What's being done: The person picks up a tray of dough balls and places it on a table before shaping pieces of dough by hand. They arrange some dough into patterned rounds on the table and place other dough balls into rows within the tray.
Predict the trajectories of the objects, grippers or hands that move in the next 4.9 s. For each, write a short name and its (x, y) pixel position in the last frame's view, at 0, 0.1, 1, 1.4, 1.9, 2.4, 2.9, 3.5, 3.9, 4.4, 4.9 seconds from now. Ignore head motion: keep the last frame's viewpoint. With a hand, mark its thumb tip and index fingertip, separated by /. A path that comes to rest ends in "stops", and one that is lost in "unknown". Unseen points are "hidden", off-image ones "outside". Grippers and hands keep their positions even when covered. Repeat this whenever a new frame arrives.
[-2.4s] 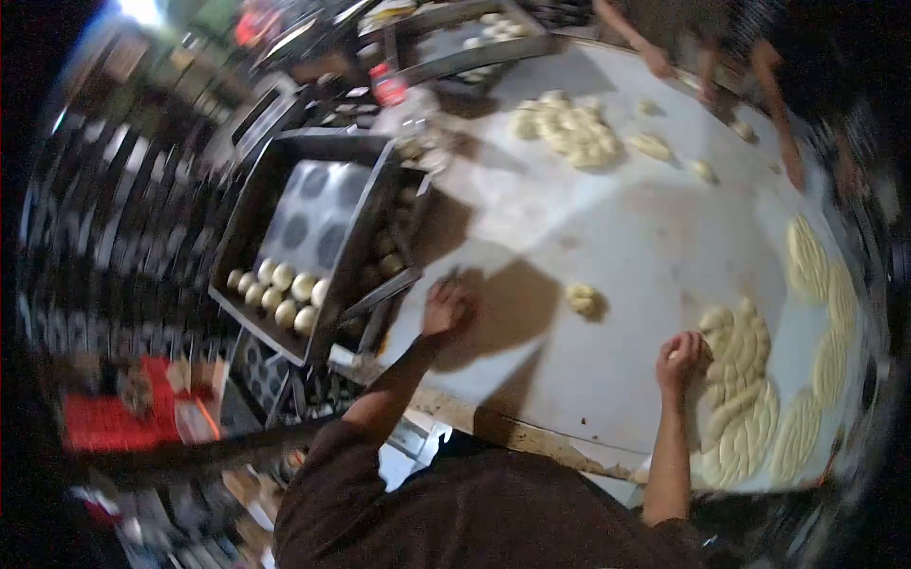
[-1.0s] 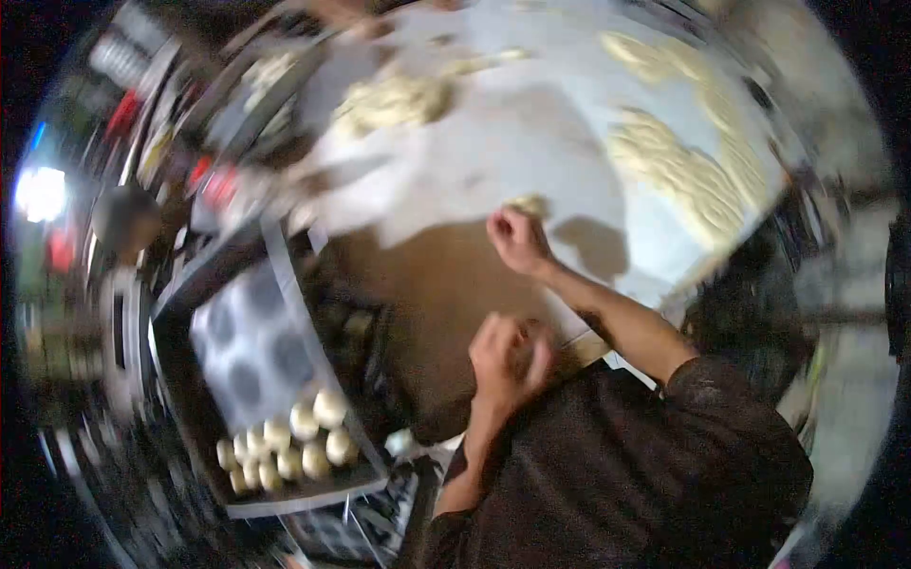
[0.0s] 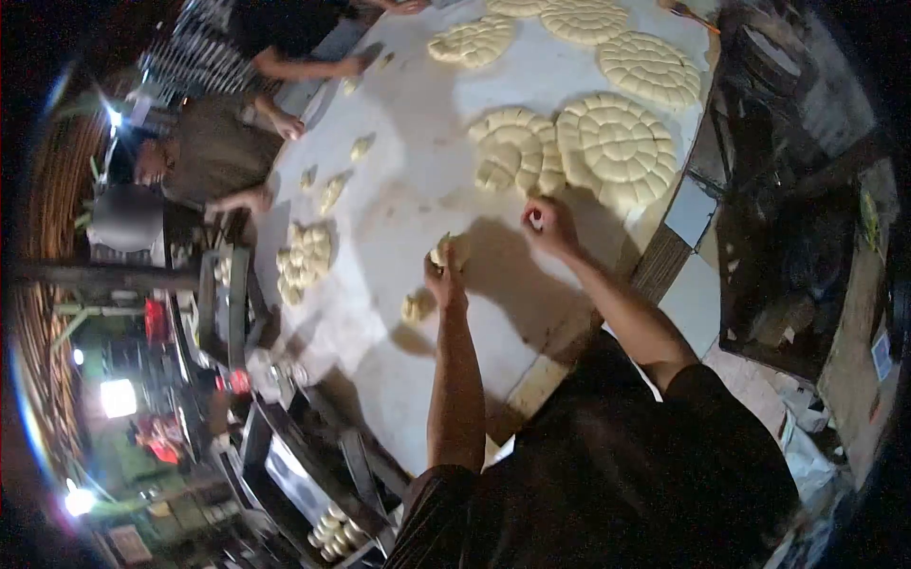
pale dough ball: hidden hidden hidden (430, 389) hidden hidden hidden (317, 494) stops
pale dough ball: hidden hidden hidden (524, 250) (511, 253) (499, 257) (488, 260) (309, 489) (324, 482) stops
left hand: (452, 244)/(446, 243) (455, 296)/(441, 285) (377, 472)/(372, 458) (439, 391)/(425, 389) (474, 336)/(456, 338) (435, 354)/(429, 349) (446, 376)/(433, 367) (325, 501)/(305, 491) (319, 483)/(305, 483) (508, 165)/(489, 170) (474, 239)/(461, 249)
right hand: (523, 221)/(527, 216) (513, 252)/(516, 249) (401, 439)/(397, 421) (507, 271)/(516, 250) (501, 303)/(498, 291) (486, 285)/(484, 279) (466, 273)/(468, 268) (302, 510)/(289, 505) (431, 355)/(430, 351) (563, 220)/(565, 214) (559, 221)/(565, 219)

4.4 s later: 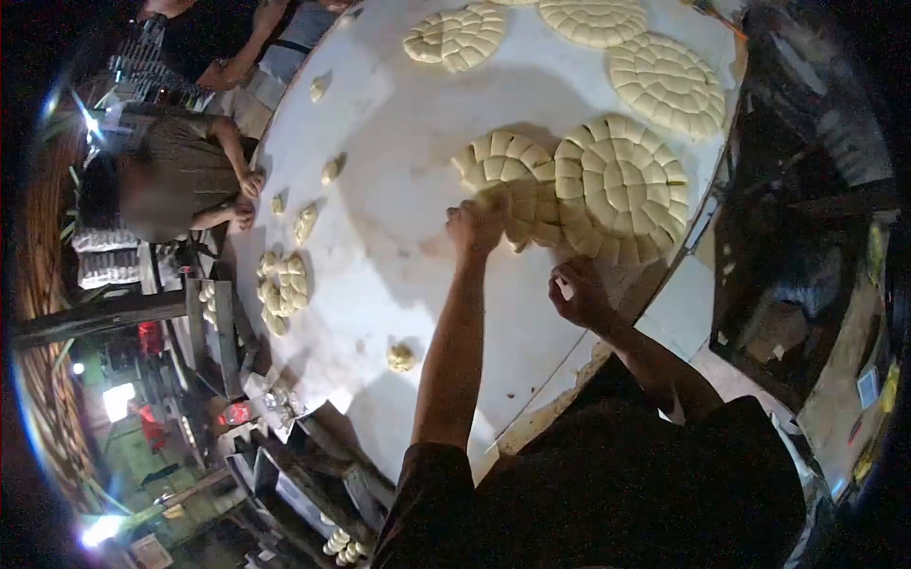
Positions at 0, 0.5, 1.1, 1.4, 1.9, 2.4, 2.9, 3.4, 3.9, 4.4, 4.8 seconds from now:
pale dough ball: hidden hidden (461, 404) (492, 348) (494, 336) (496, 324) (498, 311) (307, 492) (315, 497) stops
left hand: (496, 206)/(475, 207) (458, 295)/(446, 298) (439, 457)/(421, 456) (433, 462)/(429, 451) (467, 408)/(455, 404) (444, 410)/(435, 403) (450, 432)/(441, 419) (312, 510)/(299, 502) (385, 494)/(360, 486) (507, 178)/(481, 186) (487, 210)/(480, 216)
right hand: (555, 282)/(558, 276) (551, 291)/(557, 288) (453, 429)/(458, 407) (478, 382)/(487, 364) (505, 374)/(501, 365) (488, 335)/(486, 329) (474, 333)/(474, 330) (300, 522)/(289, 518) (405, 395)/(407, 394) (538, 307)/(542, 306) (523, 298)/(529, 297)

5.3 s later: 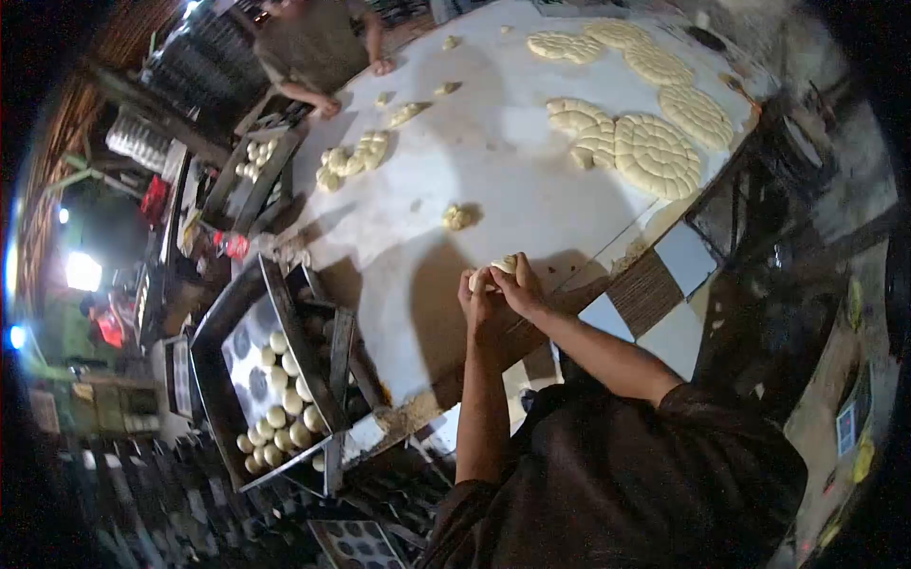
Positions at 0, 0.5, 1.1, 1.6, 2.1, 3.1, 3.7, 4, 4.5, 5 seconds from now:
pale dough ball: (477, 282) hidden hidden hidden (361, 331) hidden hidden hidden hidden hidden
pale dough ball: (503, 267) hidden hidden hidden (573, 191) hidden hidden hidden hidden hidden
pale dough ball: hidden hidden hidden hidden hidden hidden hidden hidden (510, 269) (534, 229)
left hand: (483, 272)/(481, 269) (452, 336)/(439, 330) (447, 272)/(434, 264) (420, 257)/(413, 250) (360, 348)/(346, 320) (476, 161)/(470, 136) (602, 154)/(585, 159) (546, 177)/(534, 188) (455, 300)/(442, 291) (463, 248)/(446, 242)
right hand: (494, 269)/(507, 259) (578, 241)/(584, 227) (556, 193)/(558, 186) (540, 167)/(542, 163) (548, 184)/(549, 190) (580, 191)/(587, 195) (614, 188)/(618, 186) (605, 190)/(611, 193) (511, 257)/(526, 247) (548, 189)/(555, 181)

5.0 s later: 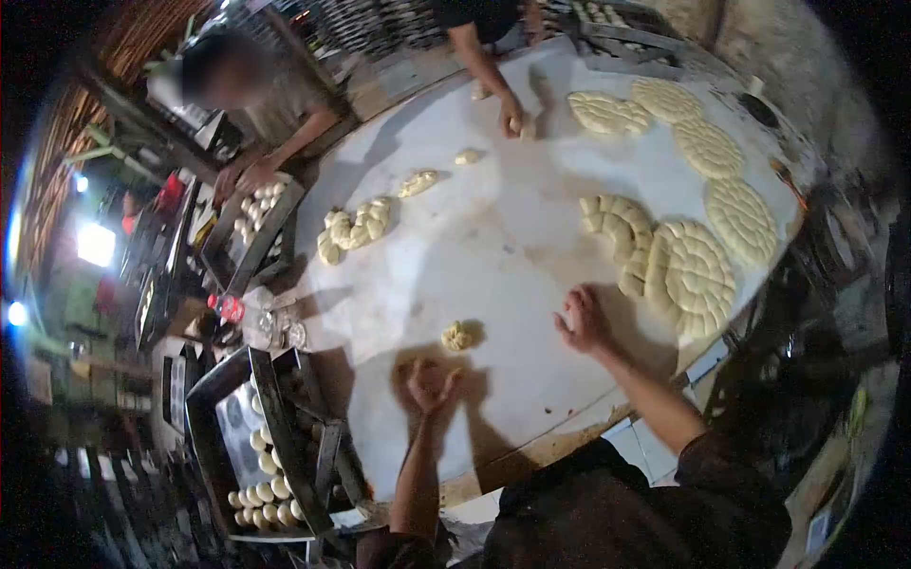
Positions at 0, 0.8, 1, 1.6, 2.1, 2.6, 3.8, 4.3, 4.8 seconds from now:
pale dough ball: (540, 358) (591, 302) (531, 316) (304, 359) hidden hidden hidden hidden hidden
left hand: (457, 382)/(441, 370) (406, 403)/(402, 398) (409, 375)/(404, 370) (243, 422)/(231, 408) (258, 390)/(236, 353) (627, 243)/(606, 242) (453, 425)/(440, 419) (449, 378)/(425, 368) (417, 375)/(402, 371)
right hand: (562, 323)/(571, 315) (574, 299)/(575, 291) (539, 283)/(541, 281) (273, 391)/(266, 375) (393, 353)/(395, 348) (613, 326)/(619, 324) (525, 379)/(541, 377) (545, 325)/(553, 314) (533, 305)/(536, 303)

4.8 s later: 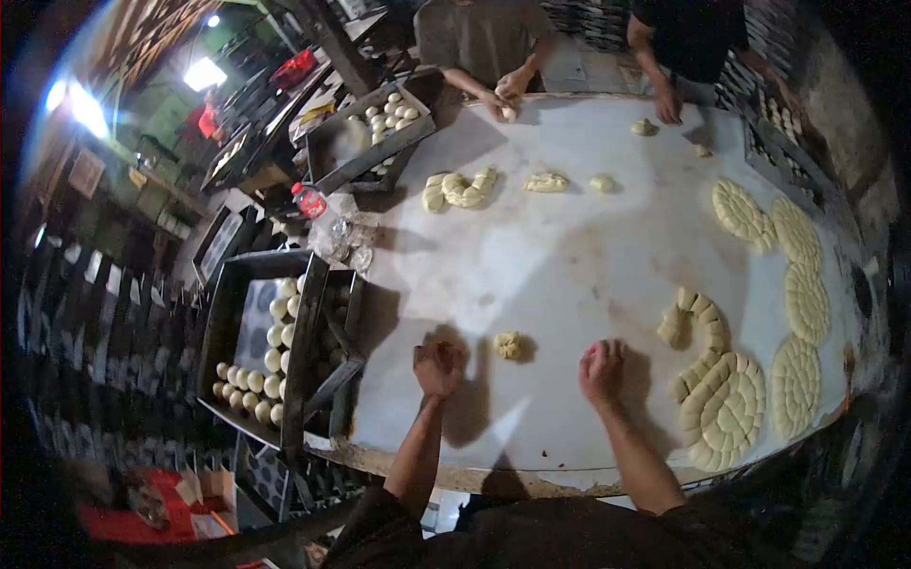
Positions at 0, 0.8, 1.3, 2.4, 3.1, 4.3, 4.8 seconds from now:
pale dough ball: hidden (393, 440) (257, 353) hidden hidden hidden (256, 354)
pale dough ball: hidden (619, 370) (260, 332) hidden hidden hidden (262, 332)
pale dough ball: hidden hidden hidden hidden (420, 411) hidden (364, 449)
pale dough ball: hidden hidden hidden hidden (590, 444) hidden (628, 406)
left hand: (455, 358)/(445, 347) (376, 442)/(376, 419) (254, 363)/(241, 337) (642, 339)/(632, 332) (447, 424)/(441, 413) (440, 379)/(441, 374) (355, 450)/(365, 427)
right hand: (592, 359)/(594, 359) (600, 353)/(601, 356) (247, 348)/(240, 335) (646, 413)/(651, 416) (582, 437)/(599, 436) (634, 376)/(638, 374) (622, 383)/(619, 388)

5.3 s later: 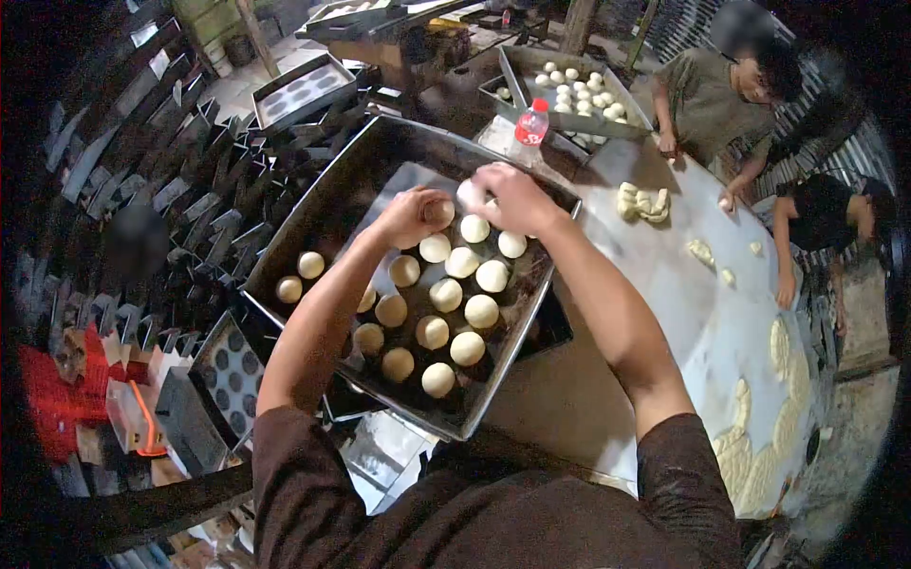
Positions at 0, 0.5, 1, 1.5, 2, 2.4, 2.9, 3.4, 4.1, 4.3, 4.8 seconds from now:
pale dough ball: (440, 212) hidden hidden hidden hidden hidden hidden hidden (426, 247) (426, 247) hidden
pale dough ball: (473, 193) hidden hidden hidden hidden hidden hidden hidden (427, 216) hidden hidden
pale dough ball: hidden hidden hidden hidden (568, 403) hidden hidden hidden hidden (372, 244) hidden
pale dough ball: hidden hidden hidden hidden (629, 443) hidden hidden hidden (646, 329) (429, 212) hidden
left hand: (446, 224)/(448, 197) (691, 267)/(698, 246) (724, 454)/(721, 435) (679, 433)/(678, 417) (567, 400)/(569, 406) (587, 383)/(583, 368) (561, 368)/(572, 357) (568, 366)/(569, 355) (424, 329)/(439, 289) (376, 260)/(376, 228) (627, 426)/(629, 399)
right hand: (481, 198)/(487, 176) (681, 402)/(681, 404) (707, 473)/(707, 475) (703, 465)/(702, 469) (625, 440)/(641, 433) (690, 455)/(696, 455) (703, 433)/(707, 432) (710, 412)/(714, 412) (651, 330)/(647, 322) (436, 235)/(433, 208) (649, 371)/(652, 371)

